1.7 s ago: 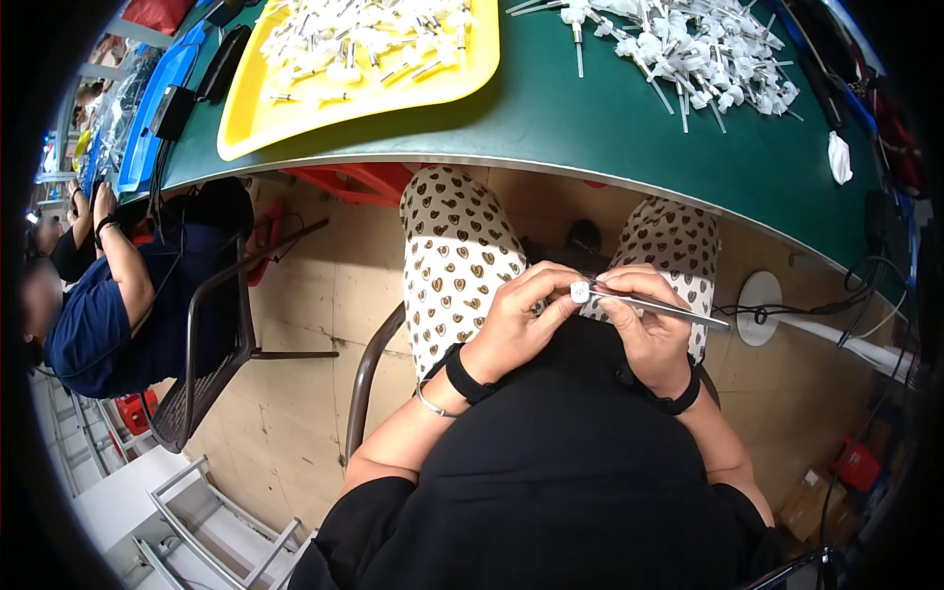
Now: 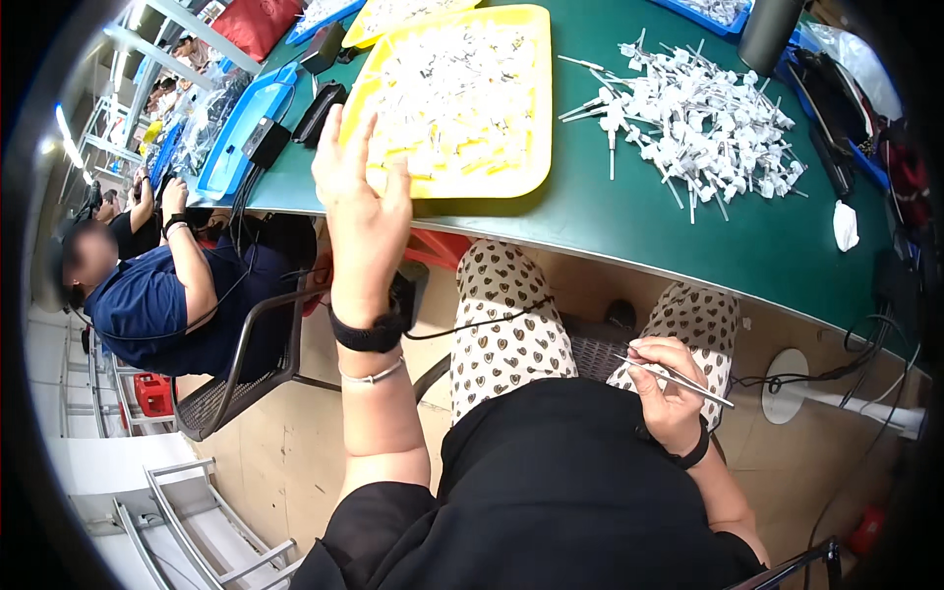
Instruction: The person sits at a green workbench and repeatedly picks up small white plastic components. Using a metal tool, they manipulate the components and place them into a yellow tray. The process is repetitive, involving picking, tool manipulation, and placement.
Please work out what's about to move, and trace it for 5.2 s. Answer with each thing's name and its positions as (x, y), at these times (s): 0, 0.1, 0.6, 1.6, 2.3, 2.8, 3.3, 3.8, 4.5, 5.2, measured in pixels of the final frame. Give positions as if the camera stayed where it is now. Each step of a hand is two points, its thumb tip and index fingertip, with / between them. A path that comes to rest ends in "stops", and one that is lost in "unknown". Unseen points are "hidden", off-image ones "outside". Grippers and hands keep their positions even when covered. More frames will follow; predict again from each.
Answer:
metal tweezers: (679, 381) (680, 378) (688, 367) (686, 352) (668, 355) (664, 356) (657, 365) (669, 356) (671, 335) (674, 340)
white plastic component: (612, 122) (612, 122) (608, 185) (587, 313) (598, 346) (601, 346) (601, 348) (603, 349) (603, 340) (610, 341)
left hand: (409, 159)/(390, 114) (519, 163)/(517, 124) (601, 145)/(596, 145) (592, 329)/(596, 313) (599, 356)/(607, 343) (598, 357)/(601, 348) (598, 360)/(602, 350) (601, 359)/(605, 350) (602, 351)/(605, 344) (609, 354)/(609, 344)
right hand: (628, 368)/(641, 352) (632, 369)/(644, 354) (646, 363)/(654, 349) (647, 347)/(650, 331) (621, 353)/(622, 339) (615, 352)/(617, 340) (608, 356)/(609, 347) (618, 353)/(620, 342) (631, 339)/(633, 323) (634, 343)/(637, 330)

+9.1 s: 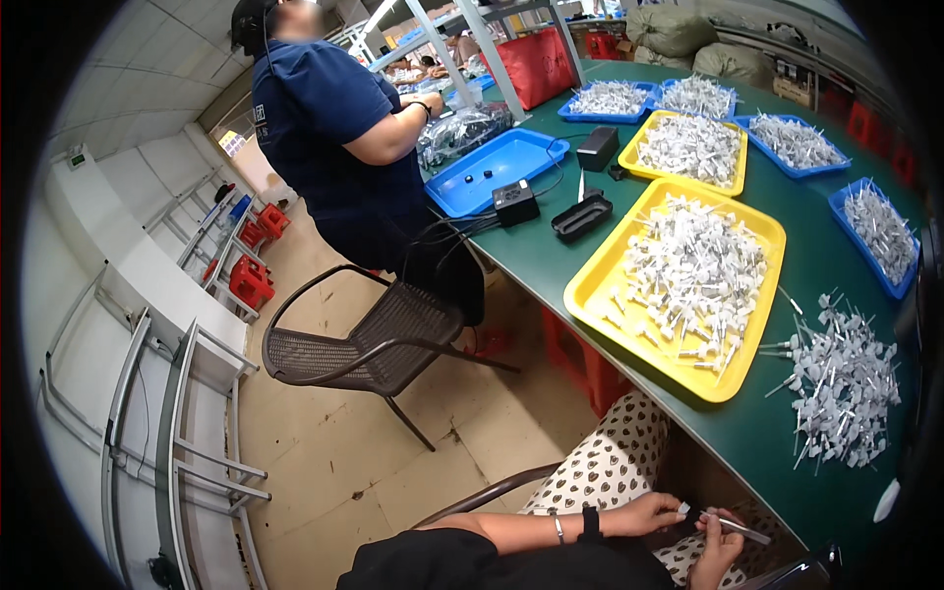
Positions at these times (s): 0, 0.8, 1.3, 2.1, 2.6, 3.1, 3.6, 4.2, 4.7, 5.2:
metal tweezers: (736, 527) (735, 548) (732, 556) (727, 568) stops
white plastic component: (684, 509) (689, 519) (686, 521) (686, 538) (683, 541) stops
left hand: (682, 518)/(678, 521) (685, 530)/(683, 533) (687, 532)/(693, 529) (679, 544)/(689, 536) (677, 545)/(684, 539) stops
right hand: (710, 518)/(711, 511) (710, 537)/(716, 528) (720, 540)/(728, 529) (700, 551)/(710, 540) (694, 548)/(699, 541) stops

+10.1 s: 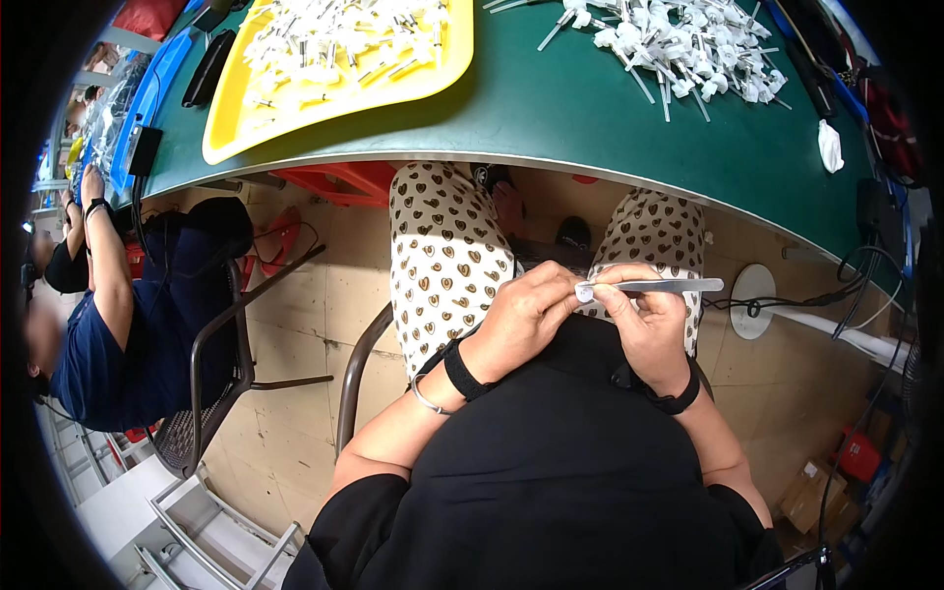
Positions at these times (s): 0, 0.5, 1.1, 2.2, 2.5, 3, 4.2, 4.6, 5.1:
metal tweezers: (658, 285) (649, 295) (674, 292) (679, 281) (679, 281) (687, 267) (662, 254) (651, 270) (646, 278)
white plastic component: (584, 292) (581, 298) (577, 291) (532, 242) hidden hidden hidden hidden hidden
white plastic component: (574, 6) (574, 6) (574, 6) (574, 6) (574, 6) hidden (563, 237) (563, 268) (568, 280)
left hand: (581, 299)/(585, 287) (578, 303)/(581, 294) (571, 295)/(582, 280) (535, 247)/(527, 208) (307, 28)/outside (548, 33)/(541, 33) (552, 256)/(551, 250) (559, 284)/(561, 273) (560, 295)/(566, 278)
right hand: (600, 287)/(598, 286) (590, 296)/(593, 292) (616, 294)/(622, 276) (625, 283)/(629, 267) (624, 281)/(628, 269) (645, 268)/(644, 257) (620, 260)/(620, 243) (596, 278)/(600, 254) (588, 280)/(587, 265)

